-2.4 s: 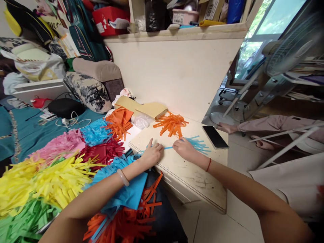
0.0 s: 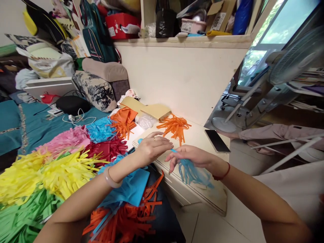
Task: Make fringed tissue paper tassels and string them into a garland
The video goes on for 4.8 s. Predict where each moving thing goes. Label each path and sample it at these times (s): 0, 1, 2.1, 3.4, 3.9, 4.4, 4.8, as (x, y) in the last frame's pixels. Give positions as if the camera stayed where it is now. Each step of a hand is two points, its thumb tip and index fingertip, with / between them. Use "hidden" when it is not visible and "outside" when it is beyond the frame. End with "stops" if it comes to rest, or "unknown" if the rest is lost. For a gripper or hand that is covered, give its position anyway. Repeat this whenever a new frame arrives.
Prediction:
blue fringed tissue paper tassel: (182, 164) (168, 157) (143, 149) (147, 161) (157, 150) (160, 148) (161, 148)
left hand: (168, 150)/(175, 148) (165, 136)/(166, 134) (136, 126)/(137, 129) (150, 144)/(152, 146) (154, 147)/(156, 150) (157, 148)/(158, 152) (162, 151)/(161, 150)
right hand: (174, 150)/(168, 163) (162, 146)/(159, 151) (144, 120)/(145, 118) (158, 142)/(155, 142) (161, 146)/(159, 146) (162, 148)/(162, 148) (167, 149)/(165, 151)

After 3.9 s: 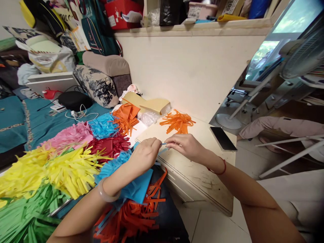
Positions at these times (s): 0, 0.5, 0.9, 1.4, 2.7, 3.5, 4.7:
blue fringed tissue paper tassel: (161, 148) (164, 146) (165, 146) (162, 144) (168, 133) stops
left hand: (158, 145)/(160, 148) (161, 146)/(162, 150) (166, 149)/(166, 148) (165, 141)/(164, 136) (136, 186)/(132, 191) (131, 187)/(132, 188) (133, 185)/(132, 187)
right hand: (166, 145)/(164, 145) (167, 147)/(166, 146) (172, 147)/(170, 149) (179, 135)/(178, 137) (134, 197)/(137, 186) (134, 196)/(137, 189) (141, 186)/(139, 188)

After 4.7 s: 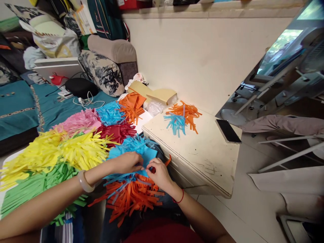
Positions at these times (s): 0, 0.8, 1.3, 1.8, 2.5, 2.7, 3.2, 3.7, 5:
blue fringed tissue paper sheet: (142, 155) (147, 158) (148, 154) (160, 146) (181, 131) (178, 132) (150, 115) (182, 144) (179, 143)
left hand: (141, 167)/(140, 169) (150, 173)/(152, 171) (138, 162)/(138, 163) (144, 164)/(143, 166) (168, 128)/(168, 129) (171, 129)/(172, 130) (135, 121)/(137, 119) (180, 152)/(180, 153) (173, 142)/(169, 145)
right hand: (148, 169)/(146, 171) (163, 169)/(161, 173) (158, 159)/(160, 160) unknown

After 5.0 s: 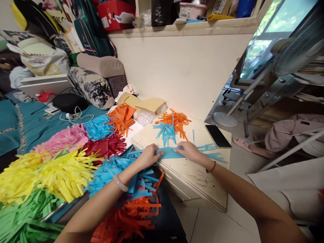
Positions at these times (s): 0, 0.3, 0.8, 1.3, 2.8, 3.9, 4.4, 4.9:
left hand: (162, 152)/(159, 156) (158, 153)/(158, 156) (168, 160)/(166, 160) (168, 161)/(168, 160) (158, 152)/(156, 156) (166, 150)/(166, 152) (160, 154)/(160, 154) (157, 151)/(156, 153)
right hand: (174, 150)/(177, 149) (175, 149)/(178, 150) (175, 149)/(177, 149) (174, 149)/(177, 149) (176, 146)/(179, 149) (168, 151)/(168, 150) (179, 147)/(180, 149) (178, 146)/(181, 148)

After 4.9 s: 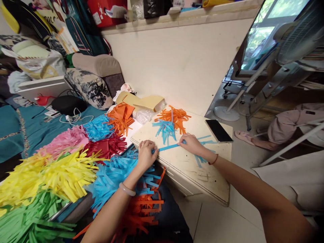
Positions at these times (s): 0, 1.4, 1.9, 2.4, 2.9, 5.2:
blue fringed tissue paper sheet: (169, 146) (170, 145) (168, 145) (167, 146) (171, 142) (130, 161)
left hand: (157, 149)/(156, 151) (161, 148)/(162, 151) (158, 147)/(157, 149) (160, 149)/(164, 149) (167, 145)/(167, 148) (122, 136)/(126, 139)
right hand: (179, 143)/(181, 145) (174, 145)/(174, 146) (176, 142)/(177, 143) (179, 145)/(169, 146) (171, 144)/(172, 147) (151, 121)/(150, 125)

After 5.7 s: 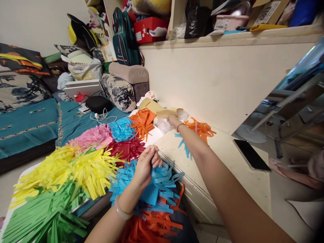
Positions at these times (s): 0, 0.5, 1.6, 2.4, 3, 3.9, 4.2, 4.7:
blue fringed tissue paper sheet: (161, 175) (163, 178) (180, 189) (172, 174) (190, 137) stops
dark red fringed tissue paper stack: (127, 151) (127, 151) (127, 151) (127, 151) (130, 149) (129, 151) (118, 144) (122, 165)
left hand: (156, 147)/(158, 151) (163, 150)/(165, 155) (178, 169)/(179, 172) (174, 157)/(172, 162) (130, 147)/(128, 144) (120, 150)/(125, 151) (111, 134)/(108, 137) (121, 134)/(114, 136)

